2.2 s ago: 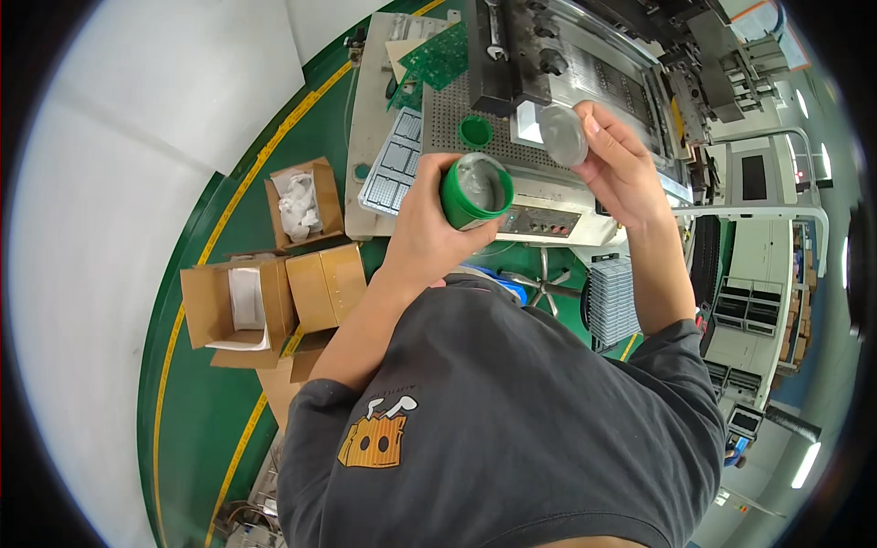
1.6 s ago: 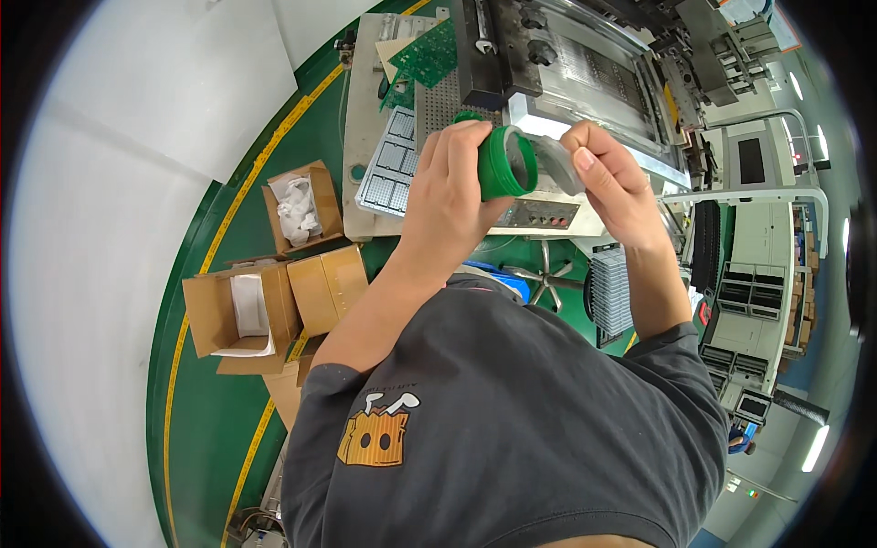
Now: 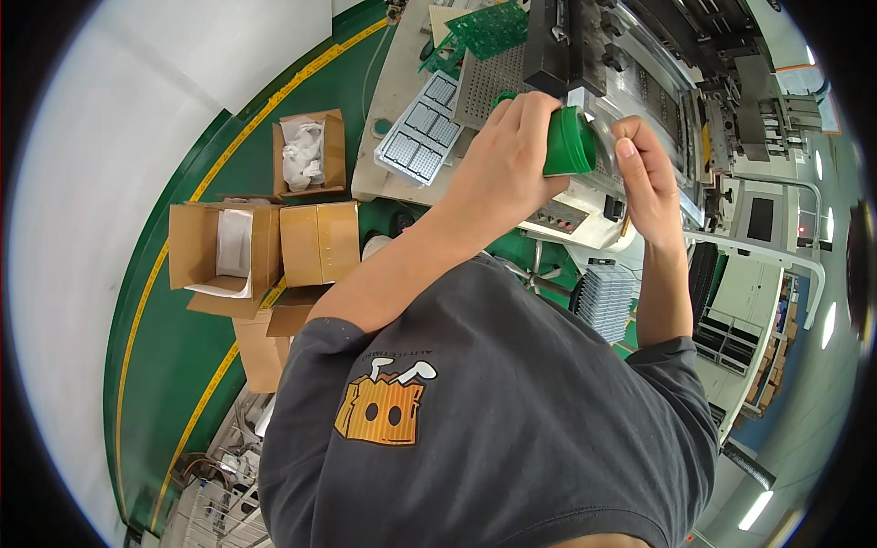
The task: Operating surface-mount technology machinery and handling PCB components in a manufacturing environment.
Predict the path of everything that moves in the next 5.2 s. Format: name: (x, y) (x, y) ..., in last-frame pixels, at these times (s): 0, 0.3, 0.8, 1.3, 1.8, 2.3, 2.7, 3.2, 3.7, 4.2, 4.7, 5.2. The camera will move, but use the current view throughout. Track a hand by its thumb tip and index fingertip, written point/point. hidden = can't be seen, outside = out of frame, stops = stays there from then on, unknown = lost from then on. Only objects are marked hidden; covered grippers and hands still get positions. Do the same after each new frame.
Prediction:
green solder paste jar: (567, 142) (566, 144) (562, 149) (532, 125) (584, 144) (581, 140) (580, 141) (578, 141) (567, 151) (389, 107) (390, 84) (398, 81)
round grey inner jar lid: (604, 147) (598, 146) (596, 145) (627, 153) (623, 149) (617, 146) (611, 144) (603, 141) (590, 142) (572, 193) (497, 216) (386, 229)
left hand: (557, 171)/(556, 113) (563, 174)/(556, 114) (565, 180)/(547, 119) (543, 163)/(513, 96) (562, 168)/(568, 107) (557, 168)/(568, 105) unknown
right hand: (617, 142)/(608, 147) (608, 143)/(604, 147) (604, 149)/(605, 156) (661, 143)/(637, 137) (645, 141)/(628, 146) (640, 136)/(622, 143) unknown

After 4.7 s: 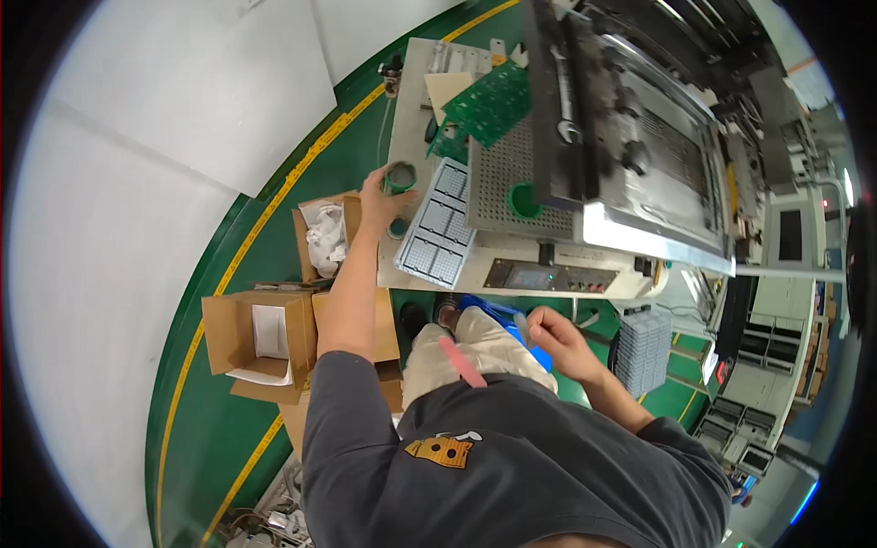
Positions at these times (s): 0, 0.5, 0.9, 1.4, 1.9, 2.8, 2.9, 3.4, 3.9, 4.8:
round grey inner jar lid: (522, 326) (416, 328) (370, 326) hidden hidden hidden hidden hidden hidden hidden
white PCB panel with black grid: (440, 223) (440, 223) (440, 223) (440, 223) (440, 223) (440, 223) (440, 223) (440, 223) (442, 234) (491, 335)
left hand: (413, 190)/(393, 164) (346, 285)/(330, 281) (439, 404)/(436, 402) (436, 398)/(432, 393) (430, 353)/(430, 357) (542, 280)/(543, 277) (542, 290)/(543, 287) (484, 273)/(482, 260) (440, 285)/(441, 268) (475, 352)/(480, 338)
right hand: (528, 329)/(530, 337) (447, 345)/(452, 345) (359, 329)/(366, 331) (382, 420)/(383, 415) (511, 320)/(511, 314) (539, 313)/(529, 307) (543, 315)/(533, 309) (579, 320)/(572, 314) (549, 329)/(542, 325) (516, 350)/(509, 336)

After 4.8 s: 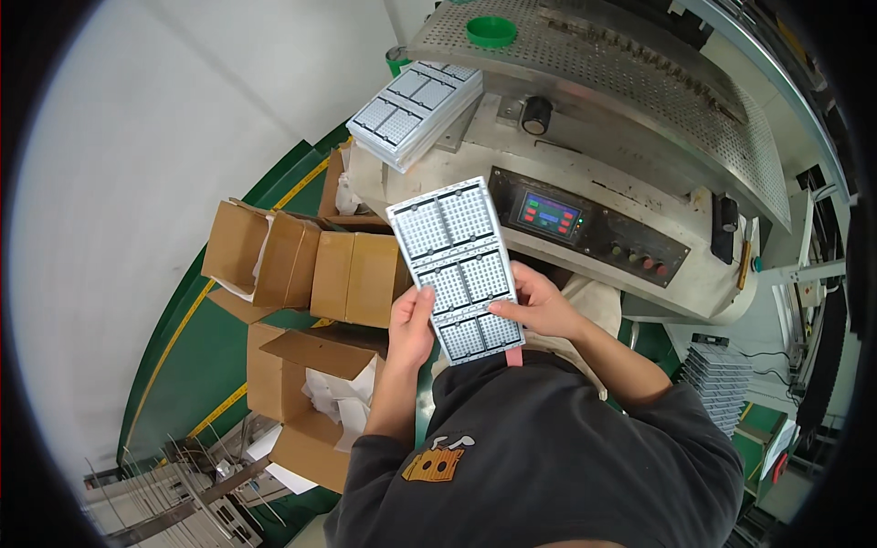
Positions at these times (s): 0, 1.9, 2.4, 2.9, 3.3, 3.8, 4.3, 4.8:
white PCB panel with black grid: (456, 270) (713, 188) (694, 156) (709, 160) (691, 116) hidden hidden hidden
right hand: (493, 308)/(486, 282) (718, 219)/(715, 205) (702, 192)/(692, 173) (714, 195)/(699, 190) (749, 177)/(737, 160) (702, 84)/(712, 73) (703, 86)/(711, 75) (700, 88)/(708, 87)

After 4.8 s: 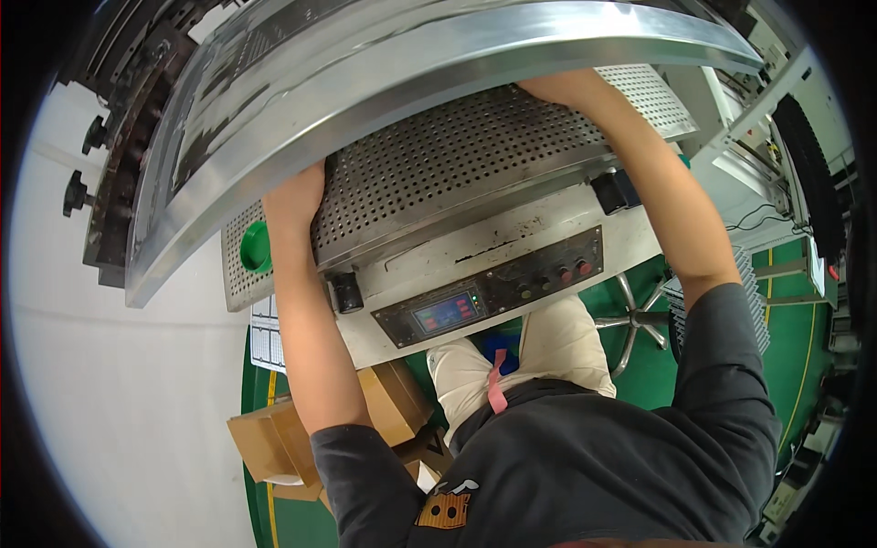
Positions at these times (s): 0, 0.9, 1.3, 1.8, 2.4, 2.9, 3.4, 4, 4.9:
left hand: (321, 136)/(306, 149) (414, 331)/(413, 340) (425, 321)/(419, 329) (427, 320)/(420, 326) (429, 324)/(421, 328) (415, 311)/(406, 307) (413, 321)/(405, 324) (416, 325)/(410, 329) (444, 324)/(429, 317)
right hand: (486, 67)/(499, 47) (474, 309)/(482, 301) (470, 301)/(484, 294) (465, 510)/(417, 526) unknown

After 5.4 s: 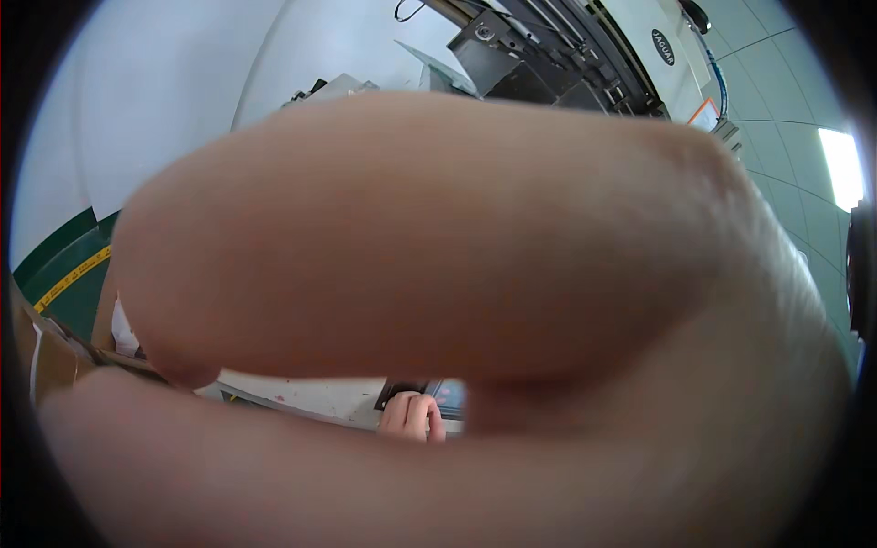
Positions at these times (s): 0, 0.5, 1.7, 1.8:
left hand: (438, 408)/(428, 394) (426, 404)/(428, 399) (395, 420)/(387, 420) (395, 420)/(387, 419)
right hand: (517, 319)/(453, 306) (555, 457)/(516, 451) (474, 427)/(475, 416) (473, 428)/(474, 417)

